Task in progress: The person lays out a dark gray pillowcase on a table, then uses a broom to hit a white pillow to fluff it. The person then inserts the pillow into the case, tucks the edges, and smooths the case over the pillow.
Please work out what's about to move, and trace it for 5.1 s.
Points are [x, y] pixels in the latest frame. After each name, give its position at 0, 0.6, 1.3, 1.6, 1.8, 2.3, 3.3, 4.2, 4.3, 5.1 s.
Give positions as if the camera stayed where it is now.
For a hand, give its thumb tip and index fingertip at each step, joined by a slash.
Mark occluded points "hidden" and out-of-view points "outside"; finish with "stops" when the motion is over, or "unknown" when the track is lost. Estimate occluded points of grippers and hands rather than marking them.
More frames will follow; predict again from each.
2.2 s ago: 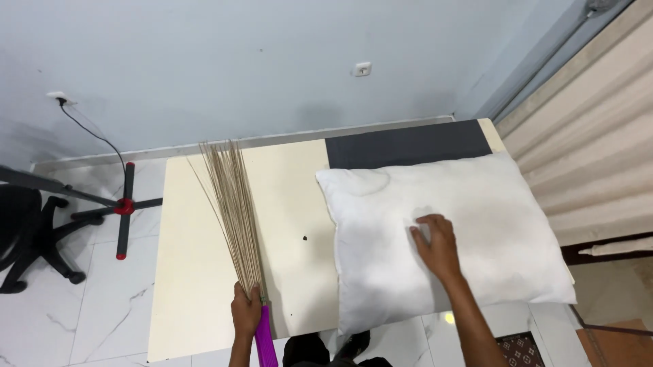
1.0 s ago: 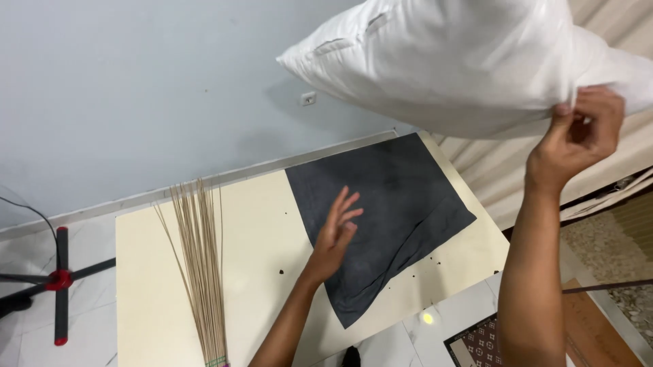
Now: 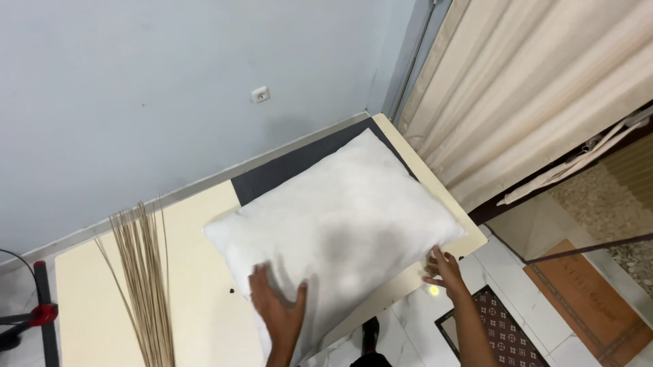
white pillow: [335, 232] [332, 207] [348, 212] [345, 228] [345, 225] [369, 219] [358, 242] [326, 247] [350, 238] [346, 253]
dark gray pillowcase: [291, 168] [367, 236] [303, 158] stops
stick broom with purple handle: [148, 301] [148, 301] [148, 301] [148, 301] [148, 301] [148, 301] [172, 325] [448, 253] [297, 247] [275, 351]
left hand: [305, 281]/[263, 264] [351, 216]/[352, 200] [385, 242]/[388, 226] [392, 256]/[390, 256] [287, 270]/[269, 271] [301, 291]/[278, 299] outside [298, 334]/[285, 324] [299, 331]/[289, 328] [285, 360]/[289, 352]
right hand: [434, 248]/[443, 249] [410, 204]/[405, 201] [458, 242]/[460, 243] [448, 199]/[448, 199] [418, 189]/[432, 184] [472, 189]/[478, 189] outside outside outside outside

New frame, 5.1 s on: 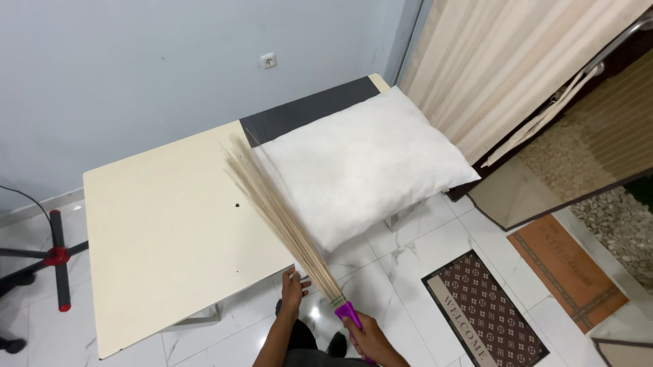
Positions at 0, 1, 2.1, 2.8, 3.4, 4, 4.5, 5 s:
white pillow: [359, 166] [361, 174] [367, 171] [358, 170] [353, 166] [346, 174] [342, 166] [347, 166]
stick broom with purple handle: [296, 240] [468, 144] [326, 224] [243, 210] [421, 135] [442, 140] [456, 96] [454, 94]
left hand: [296, 271]/[298, 269] [316, 246]/[296, 237] [314, 251]/[297, 241] [311, 251]/[292, 246] [334, 235]/[317, 214] [333, 259]/[321, 227] [328, 270]/[322, 229] [324, 268]/[323, 230]
right hand: [345, 313]/[345, 323] [472, 280]/[479, 276] [368, 317]/[365, 319] [351, 304]/[350, 303] [481, 193]/[483, 196] [493, 199]/[503, 204] [418, 203]/[430, 203] [397, 226]/[409, 220]

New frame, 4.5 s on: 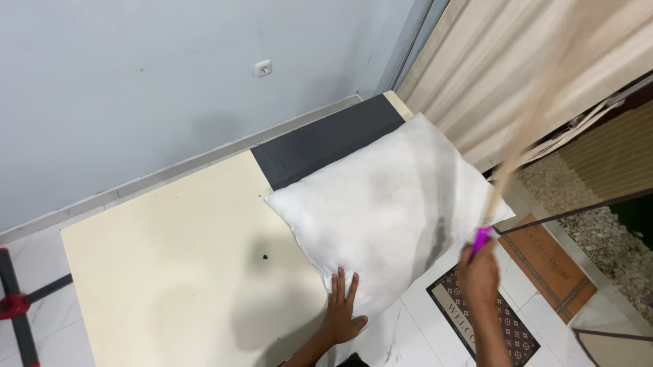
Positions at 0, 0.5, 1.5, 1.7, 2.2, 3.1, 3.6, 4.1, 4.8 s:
white pillow: [380, 209] [388, 211] [396, 206] [393, 206] [396, 210] [394, 200] [392, 201] [398, 199] [404, 199]
stick broom with purple handle: [522, 143] [529, 146] [552, 285] [501, 225] [604, 262] [584, 177] [524, 208] [478, 158] [199, 245]
left hand: [366, 321]/[355, 274] [363, 319]/[358, 277] [366, 323]/[362, 272] [366, 323]/[362, 272] [362, 318]/[356, 262] [358, 311]/[358, 260] [350, 306]/[350, 259] [368, 297]/[352, 264] [222, 330]/[221, 318]
right hand: [466, 248]/[477, 246] [447, 277]/[458, 267] [467, 363]/[483, 364] [435, 362]/[451, 356] [430, 353]/[442, 351] [504, 315]/[515, 309] [525, 280]/[532, 273] [458, 279]/[469, 269] [268, 296]/[271, 272]

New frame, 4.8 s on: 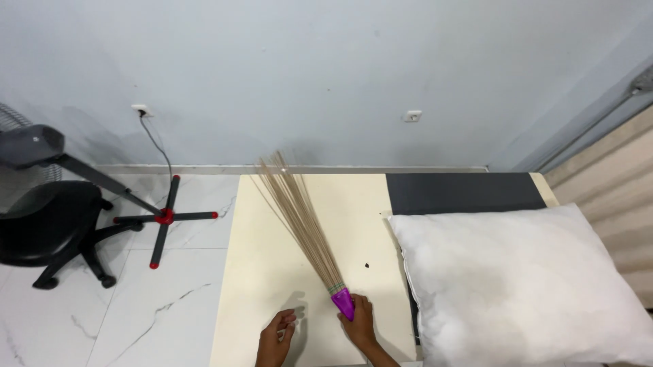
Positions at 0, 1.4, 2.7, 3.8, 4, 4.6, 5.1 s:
white pillow: [515, 285] [640, 336] outside outside [515, 347] [542, 328] [542, 321]
dark gray pillowcase: [461, 194] [461, 194] [467, 240] [491, 224] [485, 218] [503, 213] [480, 208]
stick broom with purple handle: [311, 240] [359, 250] stops
left hand: [293, 322]/[295, 311] outside/[631, 336] [439, 311]/[438, 302] [444, 282]/[446, 277] [442, 293]/[440, 291] [485, 278]/[458, 261] [448, 270]/[432, 256]
right hand: [340, 313]/[350, 292] outside [513, 358]/[514, 324] [465, 284]/[461, 267] [472, 276]/[469, 257] [505, 265]/[510, 244] [500, 284]/[510, 257]

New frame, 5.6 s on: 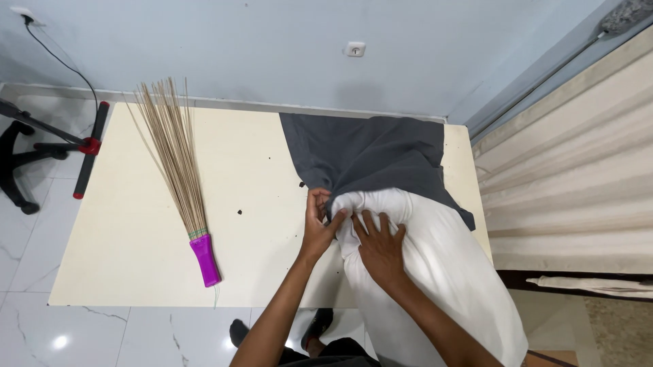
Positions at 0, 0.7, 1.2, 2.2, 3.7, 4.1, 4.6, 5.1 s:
white pillow: [428, 270] [434, 265] [426, 257] [359, 267] [337, 258] [331, 264] [344, 269] [390, 264]
dark gray pillowcase: [372, 161] [369, 160] [358, 169] [353, 161] [351, 172] [358, 182] [349, 181] [387, 154]
left hand: [347, 212]/[331, 194] [337, 206]/[336, 196] [351, 233]/[355, 225] [285, 223]/[288, 214] [382, 197]/[387, 190] [393, 260]/[403, 253] [303, 236]/[298, 229] [334, 251]/[326, 231]
right hand: [363, 242]/[357, 215] [346, 210]/[345, 196] [329, 212]/[326, 193] [391, 263]/[401, 235] [386, 245]/[398, 233] [380, 256]/[380, 247] [409, 245]/[430, 246] [426, 219]/[425, 221]

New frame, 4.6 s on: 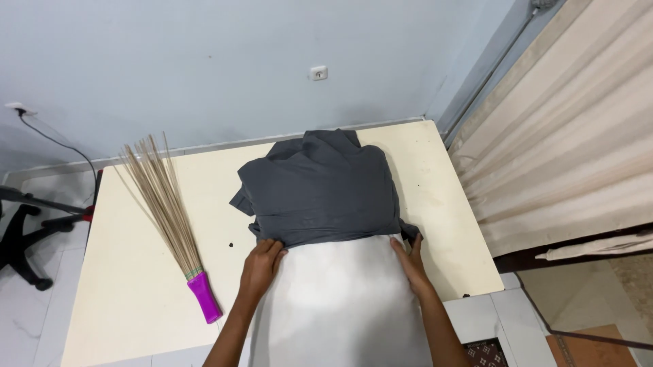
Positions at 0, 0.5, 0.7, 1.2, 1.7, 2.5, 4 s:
white pillow: [332, 275] [361, 260] [375, 248] [362, 250] [343, 264] [344, 273] [342, 317]
dark gray pillowcase: [321, 192] [340, 159] [324, 134] [323, 172] [334, 178] [339, 187] [331, 212]
left hand: [286, 252]/[280, 247] [318, 261]/[308, 243] [340, 259]/[336, 239] [299, 262]/[288, 248] [316, 216]/[315, 212] [376, 226]/[368, 205] [305, 295]/[302, 296]
right hand: [393, 239]/[417, 236] [380, 209]/[381, 212] [306, 225]/[304, 216] [396, 231]/[424, 209] [365, 278]/[388, 256] [364, 287]/[386, 263] [384, 280]/[404, 263]

